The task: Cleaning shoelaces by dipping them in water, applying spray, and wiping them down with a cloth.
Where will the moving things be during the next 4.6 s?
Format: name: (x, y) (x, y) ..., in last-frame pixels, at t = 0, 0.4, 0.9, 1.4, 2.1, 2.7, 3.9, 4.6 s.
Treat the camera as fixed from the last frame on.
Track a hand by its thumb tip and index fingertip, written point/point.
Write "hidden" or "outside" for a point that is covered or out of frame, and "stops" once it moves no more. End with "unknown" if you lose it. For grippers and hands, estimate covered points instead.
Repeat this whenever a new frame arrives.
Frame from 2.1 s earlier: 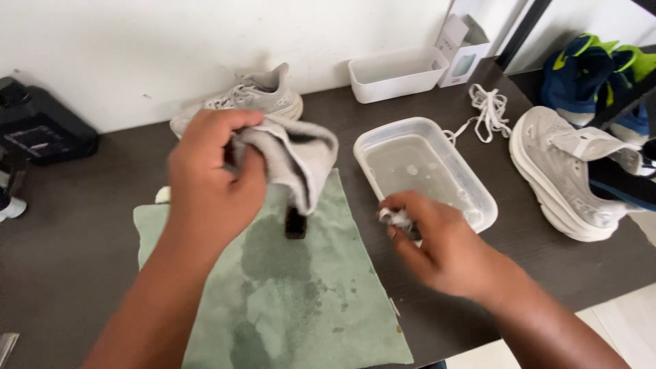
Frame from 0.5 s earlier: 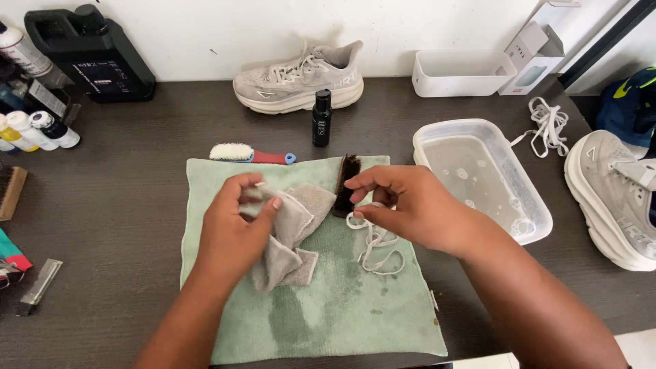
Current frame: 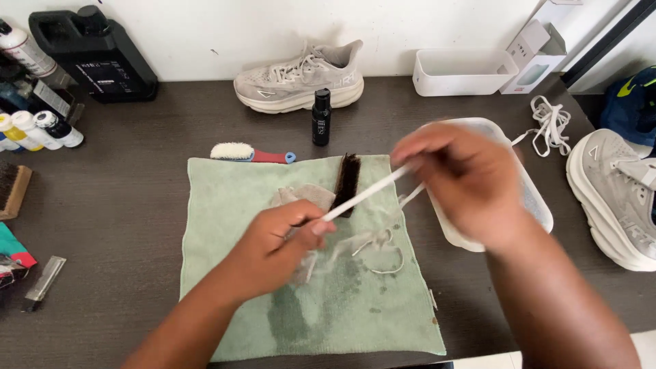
grey cloth: (302, 203) (302, 203) (302, 203) (302, 203) (302, 203) (302, 203) (301, 232) (297, 229)
white shoelace: (364, 220) (370, 199) (366, 189) (363, 194) (349, 211) (326, 231) (359, 272) (347, 259)
left hand: (324, 226)/(332, 236) (274, 218)/(285, 235) (233, 213)/(232, 215) (203, 200)/(226, 215) (342, 196)/(342, 215) (296, 169)/(311, 173) (292, 232)/(306, 235) (301, 244)/(303, 241)
right hand: (408, 160)/(399, 156) (498, 94)/(503, 85) (557, 75)/(572, 70) (538, 86)/(552, 80) (352, 208)/(339, 166) (333, 245)/(334, 226) (327, 237)/(315, 238) (328, 229)/(323, 226)

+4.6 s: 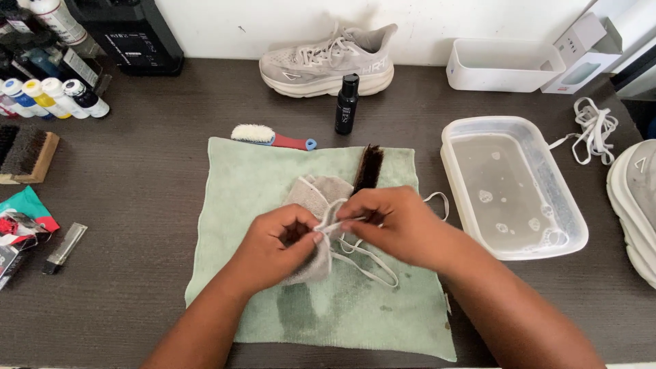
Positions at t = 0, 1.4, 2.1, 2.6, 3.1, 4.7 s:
white shoelace: (364, 256) (407, 213) (410, 212) (390, 223) (381, 239) (360, 227)
left hand: (317, 237)/(319, 233) (323, 240)/(322, 228) (325, 246)/(325, 242) (324, 233)/(326, 234) (304, 214)/(306, 220) (286, 179)/(287, 180)
right hand: (347, 224)/(341, 220) (334, 230)/(333, 231) (338, 247)/(345, 244) (378, 286)/(390, 286) unknown

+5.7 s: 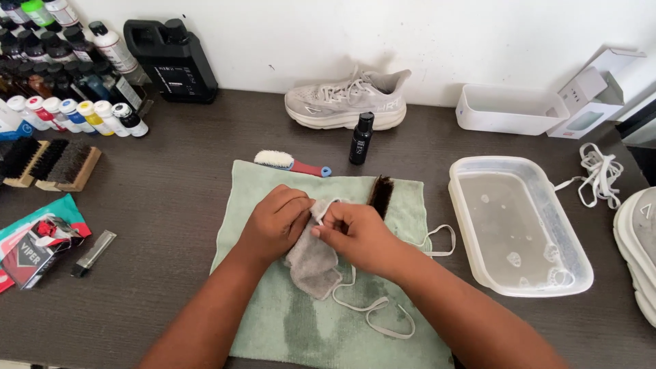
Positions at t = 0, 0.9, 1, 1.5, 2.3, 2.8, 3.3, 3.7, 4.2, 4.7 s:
grey cloth: (313, 256) (316, 242) (313, 245) (314, 249) (313, 247) (312, 253) (319, 248) (320, 242) (322, 244) (315, 231)
white shoelace: (369, 302) (380, 312) (380, 314) (377, 315) (376, 307) (377, 315) (379, 298) (379, 309) (354, 294) (391, 290)
left hand: (311, 202)/(311, 210) (298, 191)/(302, 192) (300, 191)/(304, 193) (304, 193)/(306, 196) (298, 192)/(301, 194) (307, 194)/(309, 197) (306, 197)/(306, 196) (293, 214)/(308, 198) (311, 223)/(326, 217) (408, 285)/(425, 254)
right hand: (319, 231)/(330, 238) (345, 250)/(360, 241) (326, 242)/(332, 233) (322, 243)/(341, 260) (331, 230)/(331, 226) (319, 250)/(327, 255) (371, 199)/(368, 205) (404, 281)/(403, 284) (385, 313)/(372, 295) (407, 283)/(415, 283)

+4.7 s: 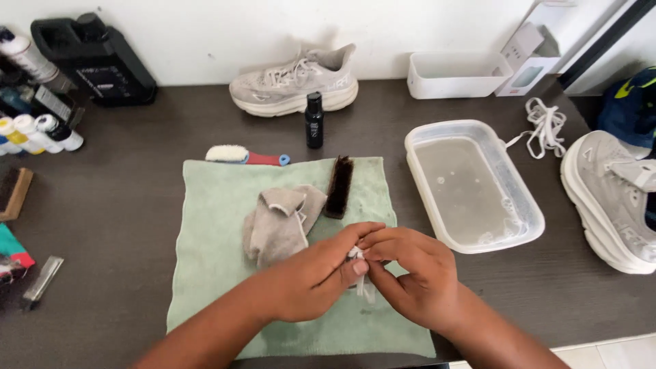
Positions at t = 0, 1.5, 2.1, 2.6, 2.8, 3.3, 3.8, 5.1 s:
grey cloth: (282, 223) (282, 223) (282, 223) (282, 223) (282, 223) (282, 223) (282, 223) (265, 202)
white shoelace: (361, 269) outside (650, 210) (650, 208) (647, 210) (640, 215) (633, 220) (633, 220)
tangled white shoelace bundle: (545, 127) (545, 127) (545, 127) (545, 127) (545, 127) (539, 125) (523, 125) (383, 215)
left hand: (365, 261)/(382, 228) (310, 268)/(308, 216) (291, 270)/(287, 235) (287, 272)/(286, 236) (276, 255)/(280, 232) (245, 244)/(256, 229) (249, 244)/(259, 233) (241, 228)/(250, 200)
right hand: (365, 259)/(371, 259) outside (640, 204)/outside outside outside (563, 133)/(577, 138) (538, 137)/(540, 132) (398, 224)/(386, 213)

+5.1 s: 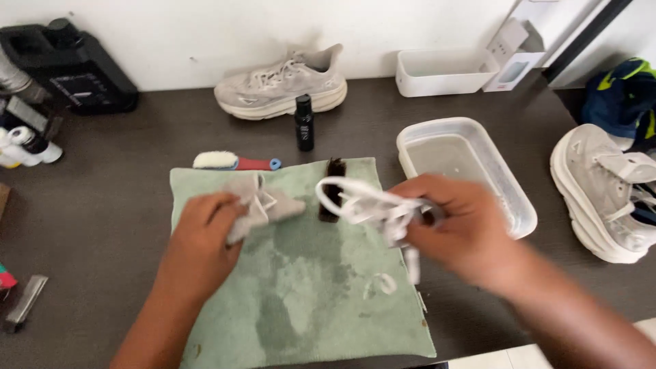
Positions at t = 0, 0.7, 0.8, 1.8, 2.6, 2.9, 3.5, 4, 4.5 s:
grey cloth: (258, 205) (243, 212) stops
tangled white shoelace bundle: (379, 213) (337, 244) (339, 244) (338, 237) (353, 232) stops
left hand: (235, 233)/(243, 203) (322, 268)/(309, 255) (330, 270)/(320, 261) (346, 278)/(345, 259) (311, 260)/(311, 263) (300, 249)/(304, 253) (315, 264)/(329, 253) (342, 279)/(346, 258) (337, 272)/(337, 286)
right hand: (396, 223)/(384, 213) (354, 243)/(341, 229) (357, 241)/(348, 224) (346, 264)/(348, 258) (396, 212)/(397, 214) (382, 223)/(385, 216) (359, 255)/(358, 248) (351, 265)/(352, 258) (369, 243)/(369, 241)

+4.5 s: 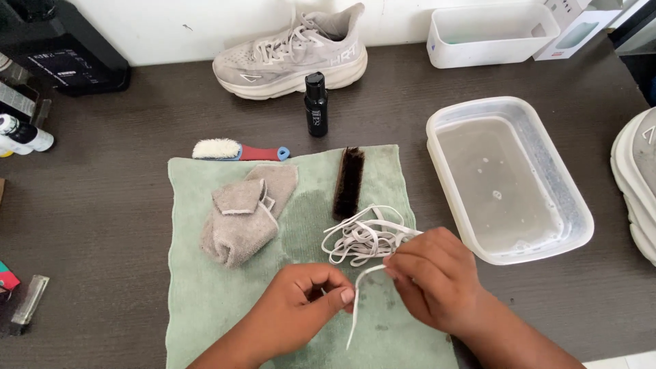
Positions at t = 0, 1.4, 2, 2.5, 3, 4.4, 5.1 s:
small metal lace tag: hidden hidden (352, 287) (351, 293) hidden hidden (267, 228)
left hand: (352, 290)/(352, 306) (346, 276)/(350, 274) (353, 293)/(342, 293) (360, 301)/(355, 302) (356, 298)/(353, 298) (346, 284)/(349, 285) (259, 233)/(257, 227)
right hand: (391, 267)/(391, 263) (348, 330)/(361, 304) (365, 299)/(367, 292) (365, 317)/(364, 272) (371, 292)/(375, 283) (366, 294)/(364, 288) (375, 283)/(375, 278)

